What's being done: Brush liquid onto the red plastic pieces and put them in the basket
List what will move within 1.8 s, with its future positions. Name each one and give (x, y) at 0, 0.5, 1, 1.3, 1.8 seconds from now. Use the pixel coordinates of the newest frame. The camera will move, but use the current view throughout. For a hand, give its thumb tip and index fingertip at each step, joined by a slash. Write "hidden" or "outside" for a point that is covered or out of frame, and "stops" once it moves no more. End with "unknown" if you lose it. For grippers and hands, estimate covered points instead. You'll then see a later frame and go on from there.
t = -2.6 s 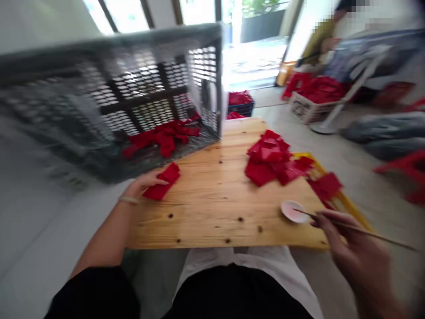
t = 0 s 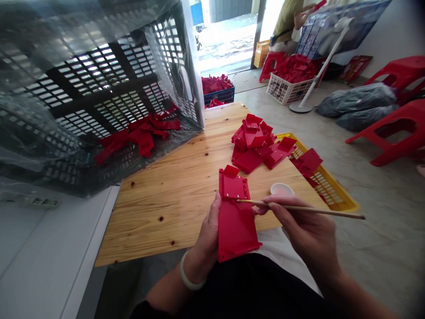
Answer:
thin wooden brush: (300, 208) (303, 227) (295, 234) (294, 230) (325, 217)
red plastic piece: (236, 215) (237, 215) (236, 215) (234, 213) (225, 195)
left hand: (221, 191)/(237, 202) (225, 189)/(236, 191) (224, 189)/(238, 195) (221, 186)/(239, 199) (219, 175)/(228, 181)
right hand: (270, 206)/(265, 199) (264, 216)/(256, 207) (263, 219)/(251, 215) (263, 218)/(253, 213) (290, 206)/(284, 199)

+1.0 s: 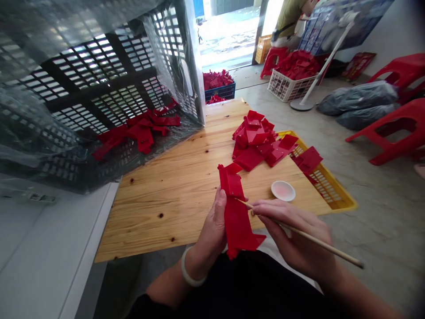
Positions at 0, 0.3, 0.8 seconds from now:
thin wooden brush: (299, 232) (297, 228) (329, 216)
red plastic piece: (237, 213) (235, 210) (226, 192)
left hand: (226, 186)/(239, 192) (223, 184)/(240, 196) (220, 172)/(229, 179)
right hand: (265, 217)/(254, 213) (265, 216)/(255, 211) (292, 204)/(287, 197)

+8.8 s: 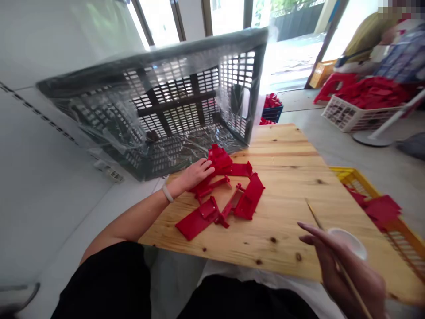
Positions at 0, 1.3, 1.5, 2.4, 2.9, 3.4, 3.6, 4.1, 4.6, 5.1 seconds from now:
thin wooden brush: (335, 257) (397, 254) (394, 253) (405, 251) outside outside outside outside outside outside
red plastic piece: (250, 197) (257, 187) (255, 193) (280, 212) (291, 215) (309, 231) (309, 232) (307, 230) (307, 231) (299, 226)
left hand: (206, 171)/(213, 172) (259, 204)/(254, 181) (253, 189)/(257, 186) (269, 201)/(288, 210) (272, 203)/(305, 223) (295, 224)/(313, 229) (297, 226)/(310, 226) (301, 231)/(306, 219) (298, 228)/(309, 227) (281, 213)/(317, 238)
right hand: (316, 242)/(310, 226) (380, 248)/(374, 249) (380, 247)/(373, 247) (386, 245)/(384, 253) outside (419, 254)/(395, 244) (417, 253)/(392, 245) (376, 256)/(368, 248) (388, 249)/(378, 243) (390, 246)/(377, 244)

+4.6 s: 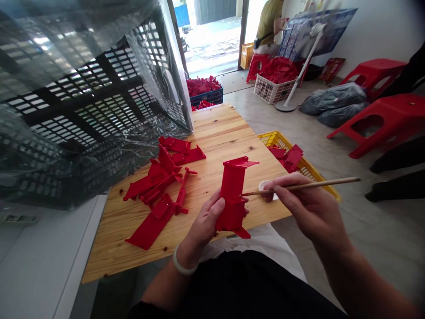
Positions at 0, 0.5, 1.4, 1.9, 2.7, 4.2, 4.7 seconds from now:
thin wooden brush: (300, 187) (288, 187) (296, 182) (297, 185) (298, 189) (312, 183) (301, 209)
red plastic piece: (233, 197) (229, 195) (232, 189) (246, 156) stops
red plastic piece: (183, 191) (183, 191) (183, 191) (183, 191) (209, 190) (218, 190) (225, 195)
left hand: (224, 197)/(237, 192) (213, 189)/(243, 198) (218, 178)/(239, 187) (238, 157)/(235, 152) (203, 182)/(204, 179) (203, 180)/(230, 192) (214, 190)/(228, 186)
right hand: (272, 189)/(266, 187) (272, 187)/(267, 188) (280, 180)/(274, 181) unknown

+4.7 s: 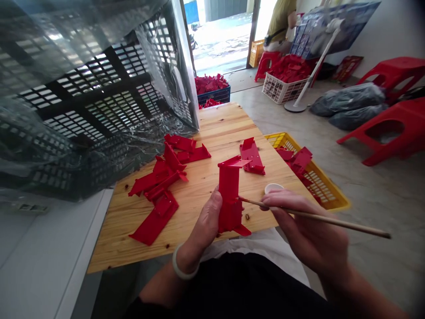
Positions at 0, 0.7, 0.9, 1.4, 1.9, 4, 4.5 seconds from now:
thin wooden brush: (313, 217) (300, 201) (297, 193) (295, 192) (294, 192) (290, 188) (307, 187)
red plastic piece: (230, 197) (231, 197) (231, 198) (231, 199) (233, 199) (235, 154) (235, 154)
red plastic piece: (155, 218) (155, 218) (155, 218) (155, 218) (155, 218) (163, 210) (207, 198)
left hand: (219, 191)/(233, 187) (216, 189)/(235, 192) (213, 187)/(242, 199) (212, 185)/(245, 203) (215, 183)/(247, 198) (168, 203)/(164, 190) (201, 185)/(218, 184)
right hand: (270, 211)/(263, 202) (267, 201)/(262, 196) (273, 191)/(267, 190) (275, 192)/(267, 191) (277, 192)/(268, 192) (286, 186)/(282, 188) (292, 184)/(290, 187)

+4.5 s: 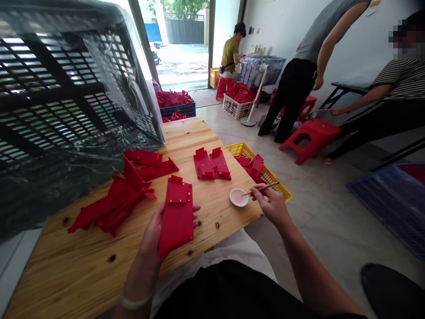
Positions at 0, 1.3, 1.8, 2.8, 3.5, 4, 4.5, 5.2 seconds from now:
thin wooden brush: (260, 189) (253, 210) (244, 212) (242, 230) (252, 218) hidden hidden (260, 194)
red plastic piece: (177, 215) (194, 223) (197, 224) (195, 224) (204, 212) (205, 161) stops
red plastic piece: (161, 168) (161, 168) (161, 168) (161, 168) (161, 168) (161, 168) (160, 178) (180, 202)
left hand: (169, 202)/(188, 198) (182, 209)/(211, 211) (183, 211)/(215, 212) (183, 205)/(211, 216) (192, 196)/(212, 204) (194, 155)/(191, 155) (181, 185)/(182, 178) (183, 206)/(170, 195)
right hand: (250, 188)/(249, 191) (236, 210)/(230, 204) (226, 214)/(220, 208) (221, 225)/(212, 224) (235, 213)/(228, 211) unknown

